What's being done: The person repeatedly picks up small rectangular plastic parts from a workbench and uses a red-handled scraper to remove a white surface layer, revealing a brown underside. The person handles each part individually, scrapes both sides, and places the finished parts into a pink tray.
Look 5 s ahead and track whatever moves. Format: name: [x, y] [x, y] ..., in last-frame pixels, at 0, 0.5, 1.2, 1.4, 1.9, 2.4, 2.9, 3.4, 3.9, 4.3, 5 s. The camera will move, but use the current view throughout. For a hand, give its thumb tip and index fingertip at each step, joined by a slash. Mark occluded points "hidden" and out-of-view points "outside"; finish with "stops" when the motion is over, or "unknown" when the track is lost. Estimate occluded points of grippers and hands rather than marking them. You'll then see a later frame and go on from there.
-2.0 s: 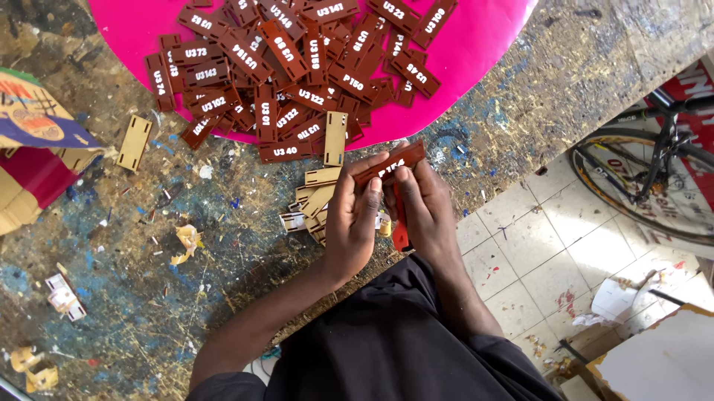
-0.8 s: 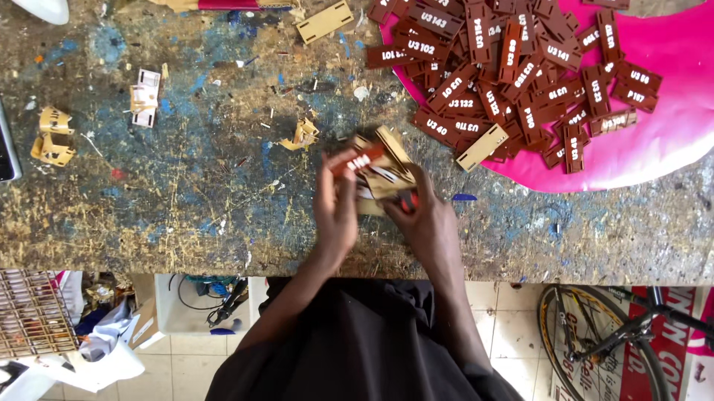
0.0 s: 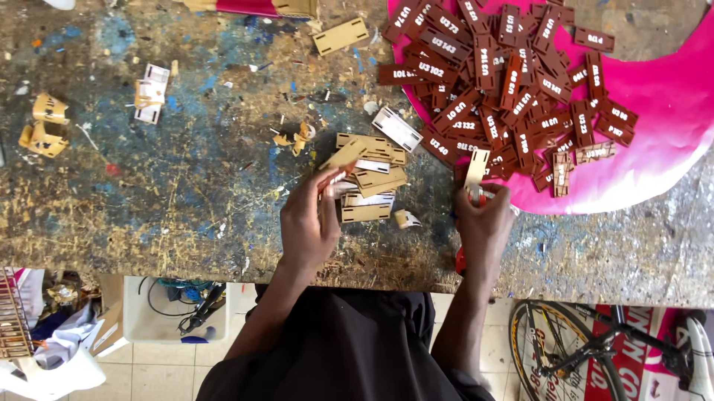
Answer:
brown tag marked P 154: [337, 176] [325, 148] [219, 145] [258, 146] [280, 110] [344, 107] [351, 108] [363, 110] stops
red utility knife: [469, 228] [412, 209] [389, 185] [391, 181] [385, 166] [381, 151] [396, 149] [382, 166] stops
tan paper-backed slotted tag: [476, 173] [379, 152] [279, 166] [279, 166] [279, 166] hidden hidden hidden hidden hidden hidden
white-filmed tag with a paper scrap stuck on: [152, 94] [152, 94] [216, 127] [305, 164] [299, 177] stops
crumpled tan paper scrap: [296, 137] [296, 137] [296, 137] [296, 177] [305, 194] stops
left hand: [326, 191]/[335, 169] [323, 171]/[322, 138] [205, 136]/[214, 125] [241, 140]/[264, 128] [261, 109]/[261, 108] [330, 105]/[332, 79] [335, 121]/[335, 109] [345, 123]/[349, 101] [346, 126]/[353, 106] [346, 124]/[352, 104] [350, 129]/[356, 109]
right hand: [457, 195]/[476, 191] [385, 174]/[395, 166] [353, 170]/[364, 145] [361, 170]/[363, 133] [333, 138]/[346, 105] [376, 101]/[372, 97] [404, 100]/[391, 106] [368, 122]/[361, 137] [368, 124]/[369, 125] stops

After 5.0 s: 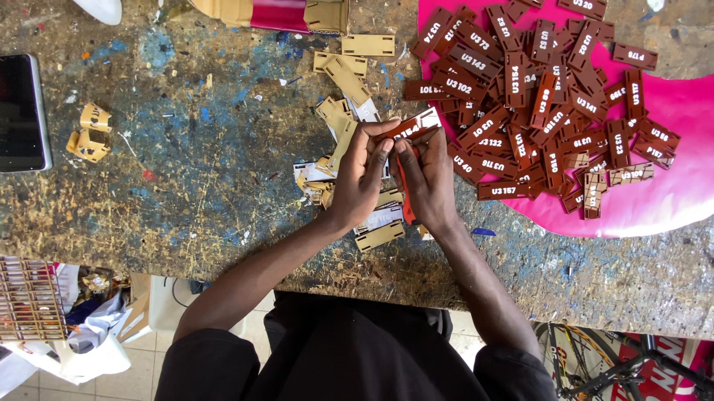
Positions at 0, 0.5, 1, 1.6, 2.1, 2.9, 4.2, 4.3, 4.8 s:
brown tag marked P 154: [408, 130] [401, 126] [405, 129] [404, 129] [407, 130] [408, 131] [395, 119] [392, 116] [414, 122]
red utility knife: [405, 192] [413, 186] [416, 187] [414, 186] [414, 186] [414, 183] [420, 171] [417, 166] [442, 168]
left hand: [386, 144]/[398, 121] [378, 138]/[389, 116] [382, 140]/[392, 120] [380, 141]/[391, 121] [381, 142]/[392, 122] [380, 144]/[390, 123] [366, 125]/[385, 103] [366, 125]/[385, 105] [371, 156]/[393, 102]
right hand: [404, 144]/[407, 144] [415, 137]/[415, 138] [418, 137]/[416, 140] [414, 138]/[414, 141] [417, 139]/[416, 142] [414, 142]/[413, 143] [396, 156]/[386, 132] [399, 155]/[399, 122] [430, 133]/[432, 129]

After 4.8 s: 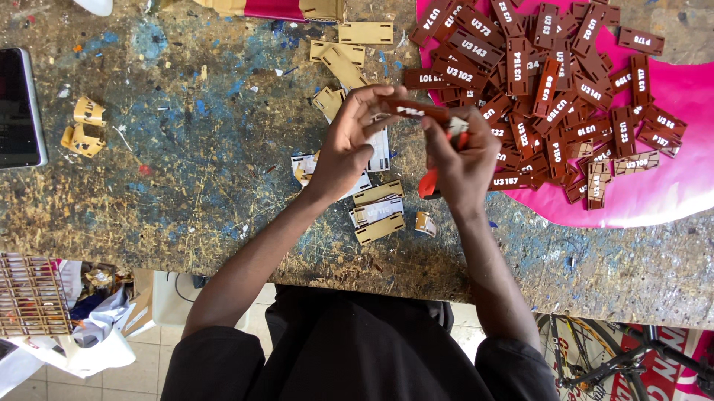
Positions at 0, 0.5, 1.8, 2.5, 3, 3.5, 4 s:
brown tag marked P 154: [413, 111] [373, 107] [371, 98] [374, 102] [376, 107] [379, 112] [384, 118]
red utility knife: [442, 159] [425, 153] [425, 140] [425, 142] [423, 143] [425, 146] [425, 156]
left hand: [369, 148]/[391, 91] [386, 119]/[394, 96] [394, 122]/[402, 106] [398, 126]/[404, 119] [397, 132]/[402, 111] [396, 133]/[404, 115] [395, 128]/[396, 103]
right hand: [429, 123]/[432, 119] [392, 138]/[406, 117] [412, 129]/[407, 139] [407, 131]/[407, 138] [409, 130]/[407, 137] [409, 127]/[409, 140] [406, 144]/[410, 151]

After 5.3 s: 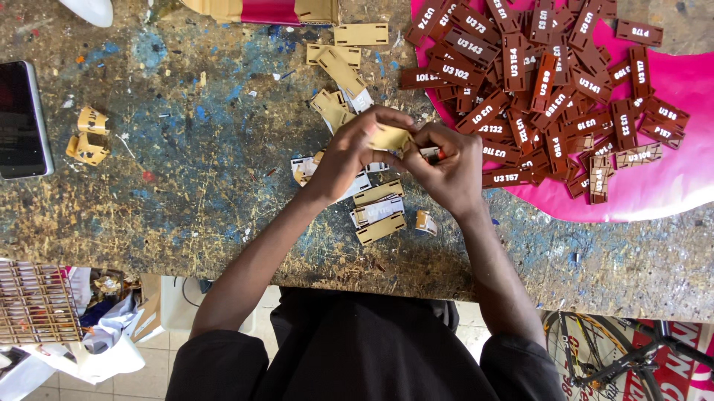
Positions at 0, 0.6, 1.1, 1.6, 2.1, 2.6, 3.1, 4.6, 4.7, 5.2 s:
brown tag marked P 154: [387, 137] [364, 101] [345, 72] [500, 79] stops
red utility knife: [436, 155] [445, 198] [432, 188] [445, 188] [461, 176] [417, 244] [408, 244] [410, 231] [409, 232] [406, 244]
film-covered brown tag marked U3 95: [377, 211] [377, 211] [377, 211] [377, 211] [348, 184] [372, 200] [358, 195] [360, 197] [358, 198] [355, 203]
tan paper-backed slotted tag: [380, 228] [380, 228] [380, 228] [380, 228] [385, 198] [384, 204] stops
tan backing paper piece: [393, 139] [437, 215] [409, 120] stops
left hand: [378, 127]/[410, 116] [338, 90]/[375, 92] [363, 108]/[343, 61] [480, 111]/[480, 69] [338, 207]/[355, 171] [352, 204]/[369, 197] [365, 208]/[372, 186] [385, 218]/[392, 198] [381, 218]/[391, 199] [380, 227]/[388, 211]
right hand: [409, 146]/[413, 157] [422, 213]/[434, 219] [395, 146]/[387, 141] [418, 135]/[421, 151] [453, 108]/[451, 115] [415, 187]/[400, 189] [386, 208]/[399, 197] [399, 217]/[390, 230] [399, 216]/[390, 230] [392, 222]/[383, 231]

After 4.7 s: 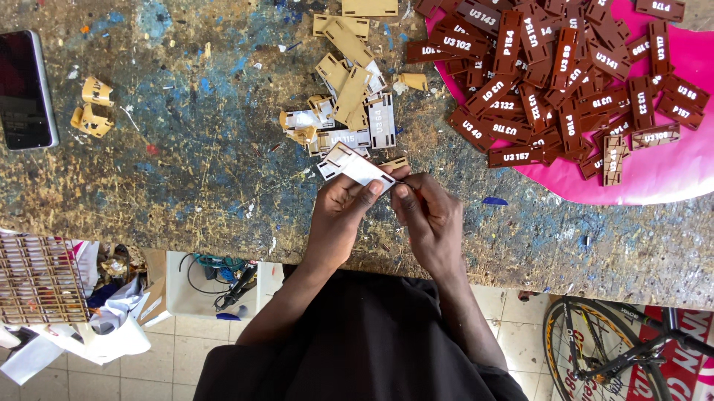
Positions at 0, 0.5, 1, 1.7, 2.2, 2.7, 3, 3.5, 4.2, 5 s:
red utility knife: [413, 200] [410, 213] [416, 214] [411, 196] [423, 201] [423, 197] [421, 196] [427, 215] [413, 218] [408, 230]
film-covered brown tag marked U3 95: [361, 168] [360, 173] [362, 169] [369, 180] [377, 180] [376, 175] [400, 185] [388, 170] [373, 165] [385, 182]
left hand: [385, 183]/[395, 166] [383, 193]/[391, 178] [386, 186]/[393, 164] [389, 192]/[394, 167] [389, 188]/[390, 162] [371, 183]/[380, 156] [394, 202]/[409, 170] [368, 171]/[394, 150] [343, 170]/[376, 145] [376, 200]/[402, 184]
right hand: [403, 184]/[393, 199] [396, 190]/[387, 200] [404, 187]/[394, 200] [401, 185]/[397, 195] [409, 185]/[406, 199] [401, 185]/[407, 183] [401, 182]/[400, 182] [395, 201]/[401, 213] [387, 189]/[395, 193] [400, 197]/[402, 196]

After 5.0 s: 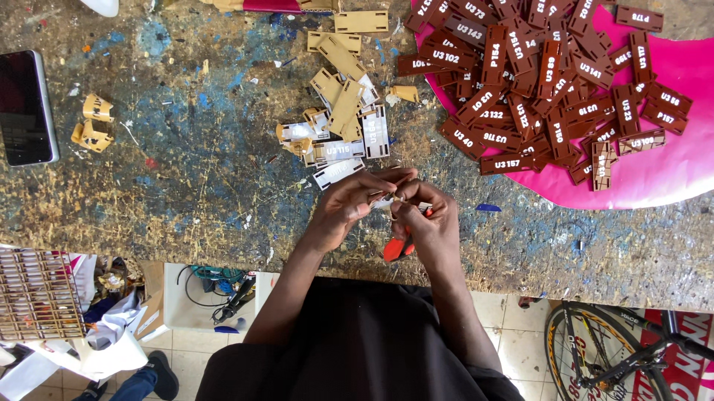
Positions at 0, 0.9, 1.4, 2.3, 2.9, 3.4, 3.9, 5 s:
red utility knife: [404, 236] [421, 236] [404, 247] [384, 226] [390, 229] [391, 229] [392, 229] [404, 234]
film-covered brown tag marked U3 95: [379, 189] [356, 167] [375, 177] [370, 169] [377, 173] [379, 174] [382, 177] [387, 177]
white protective film piece: [383, 203] [379, 227] stops
left hand: [371, 208]/[396, 192] [333, 190]/[337, 167] [375, 187]/[376, 148] [354, 178]/[365, 158] [362, 184]/[375, 167] [364, 181]/[377, 163] [369, 186]/[380, 168] [380, 187]/[393, 162]
right hand: [395, 205]/[397, 203] [385, 213]/[399, 209] [387, 211]/[384, 207] [385, 186]/[371, 184] [386, 181]/[382, 190] [389, 182]/[385, 192] [392, 186]/[388, 190] [410, 185]/[400, 197]

